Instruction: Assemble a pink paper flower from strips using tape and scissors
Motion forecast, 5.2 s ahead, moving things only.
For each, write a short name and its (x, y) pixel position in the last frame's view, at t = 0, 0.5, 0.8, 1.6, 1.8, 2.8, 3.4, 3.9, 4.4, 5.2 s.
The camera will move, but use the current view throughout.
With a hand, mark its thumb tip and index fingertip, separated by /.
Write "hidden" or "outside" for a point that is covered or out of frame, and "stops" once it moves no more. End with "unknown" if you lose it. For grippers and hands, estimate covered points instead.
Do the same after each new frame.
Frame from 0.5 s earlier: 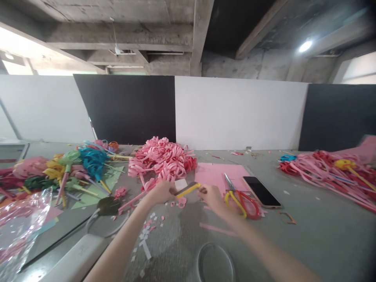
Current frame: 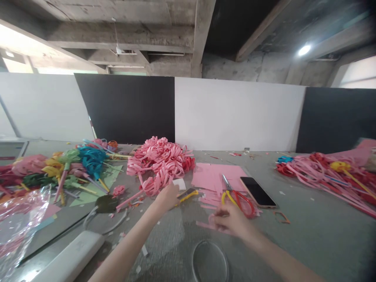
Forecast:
large thin white tape ring: (210, 263) (210, 263) (210, 265) (210, 180) (211, 184) stops
small pink tape roll: (182, 205) (185, 211) (188, 216) (188, 214) (187, 212) (189, 217) (194, 218) (197, 229) (198, 227) (199, 226)
pink paper strip: (230, 232) (230, 232) (230, 232) (230, 232) hidden hidden (243, 242) (246, 245) (251, 249) (248, 247)
left hand: (185, 200)/(182, 196) (205, 221)/(205, 233) (189, 211)/(191, 218) (188, 210)/(190, 214) (188, 209)/(188, 212) (190, 212)/(189, 216) (193, 215)/(192, 220) (197, 226)/(199, 229) (197, 227)/(204, 228) (200, 225)/(202, 222)
right hand: (211, 217)/(213, 221) (203, 229)/(205, 219) (209, 241)/(208, 238) (214, 177)/(215, 173) (203, 209)/(201, 206) unknown

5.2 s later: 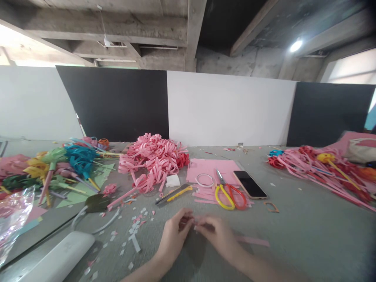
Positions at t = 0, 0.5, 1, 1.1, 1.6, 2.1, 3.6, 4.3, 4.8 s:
left hand: (193, 219)/(195, 217) (193, 219)/(195, 218) (196, 222)/(196, 229) (196, 223)/(197, 229) (194, 226)/(198, 230) (193, 228)/(201, 229) (172, 207)/(174, 212) (166, 209)/(173, 208) (198, 217)/(198, 225)

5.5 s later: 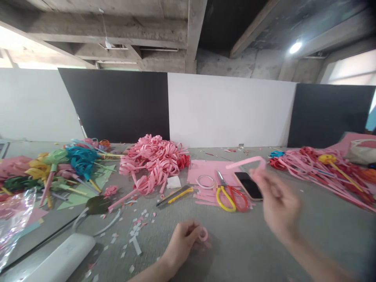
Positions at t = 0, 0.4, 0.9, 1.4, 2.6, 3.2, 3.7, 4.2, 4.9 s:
pink paper strip: (251, 160) (204, 205) (202, 209) (203, 209) (200, 213) (202, 211) hidden hidden (214, 244)
left hand: (205, 226)/(206, 237) (204, 225)/(203, 233) (204, 224)/(203, 233) (204, 224)/(204, 233) (203, 224)/(198, 235) (201, 226)/(197, 225) unknown
right hand: (253, 184)/(248, 178) (205, 217)/(208, 199) (204, 222)/(208, 207) (203, 222)/(208, 210) (205, 225)/(204, 212) (202, 230)/(201, 213) (210, 202)/(204, 198) (196, 199)/(193, 196) (198, 181)/(198, 182)

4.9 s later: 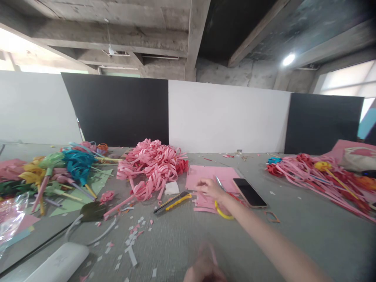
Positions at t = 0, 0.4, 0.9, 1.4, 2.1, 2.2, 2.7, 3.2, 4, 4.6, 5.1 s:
pink paper strip: (213, 255) (208, 258) (200, 263) (201, 266) (196, 268) (196, 269) (193, 274) (192, 280) (193, 281) outside (194, 257)
pink paper strip: (203, 193) (220, 184) (234, 222) (236, 230) (237, 228) (237, 228) (238, 229) (238, 229) (239, 232) stops
right hand: (197, 188)/(197, 188) (231, 154)/(231, 155) (214, 235)/(210, 240) (204, 244)/(203, 251) (206, 236)/(205, 243) (206, 237)/(205, 244) (206, 242)/(206, 247) (206, 240)/(204, 245) (207, 247)/(206, 254) (206, 245)/(206, 252) (206, 237)/(206, 244)

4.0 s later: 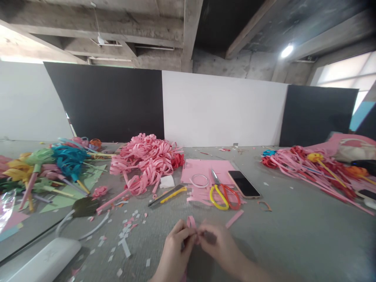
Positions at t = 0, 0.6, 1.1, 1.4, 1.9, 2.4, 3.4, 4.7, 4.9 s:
small pink tape roll: (196, 235) (197, 236) (198, 232) (197, 232) (197, 232) (195, 235) (198, 242) stops
pink paper strip: (186, 270) (185, 271) (187, 247) (186, 247) (186, 248) (185, 258) (189, 264) stops
pink paper strip: (231, 222) (232, 223) (233, 223) (232, 223) (232, 222) (230, 222) (214, 214) stops
left hand: (197, 233)/(202, 243) (195, 231)/(198, 244) (177, 221)/(180, 229) (143, 205)/(153, 203) (159, 211)/(164, 214) (198, 225)/(195, 234) (199, 233)/(200, 244) (200, 235)/(202, 247) (200, 234)/(202, 247)
right hand: (199, 237)/(198, 244) (199, 236)/(198, 242) (198, 228)/(199, 235) (198, 228)/(199, 234) (199, 228)/(199, 234) (201, 235)/(199, 240) (204, 227)/(204, 215) (202, 229)/(205, 218) (202, 228)/(204, 218)

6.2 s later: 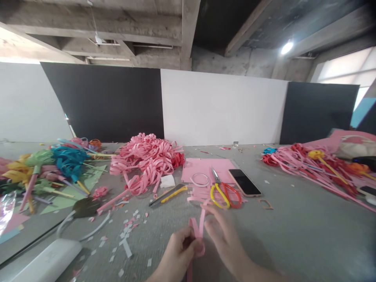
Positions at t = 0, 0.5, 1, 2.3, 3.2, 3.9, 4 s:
small pink tape roll: (199, 248) (197, 241) (195, 239) (199, 233) (200, 236) (201, 239) (201, 239)
pink paper strip: (190, 270) (191, 265) (192, 263) (199, 257) (197, 260) stops
pink paper strip: (203, 215) (186, 205) (183, 205) (188, 202) stops
pink paper strip: hidden hidden (193, 179) (207, 211) (212, 210) stops
left hand: (204, 240)/(202, 251) (200, 232)/(198, 246) (198, 228)/(196, 241) (200, 229)/(201, 237) (201, 231)/(205, 237) (201, 232)/(201, 236) (201, 232)/(201, 237)
right hand: (209, 223)/(203, 209) (194, 188)/(192, 189) (196, 183)/(197, 187) (214, 232)/(215, 236) (205, 235)/(205, 243) (204, 236)/(203, 245) (204, 237)/(203, 246)

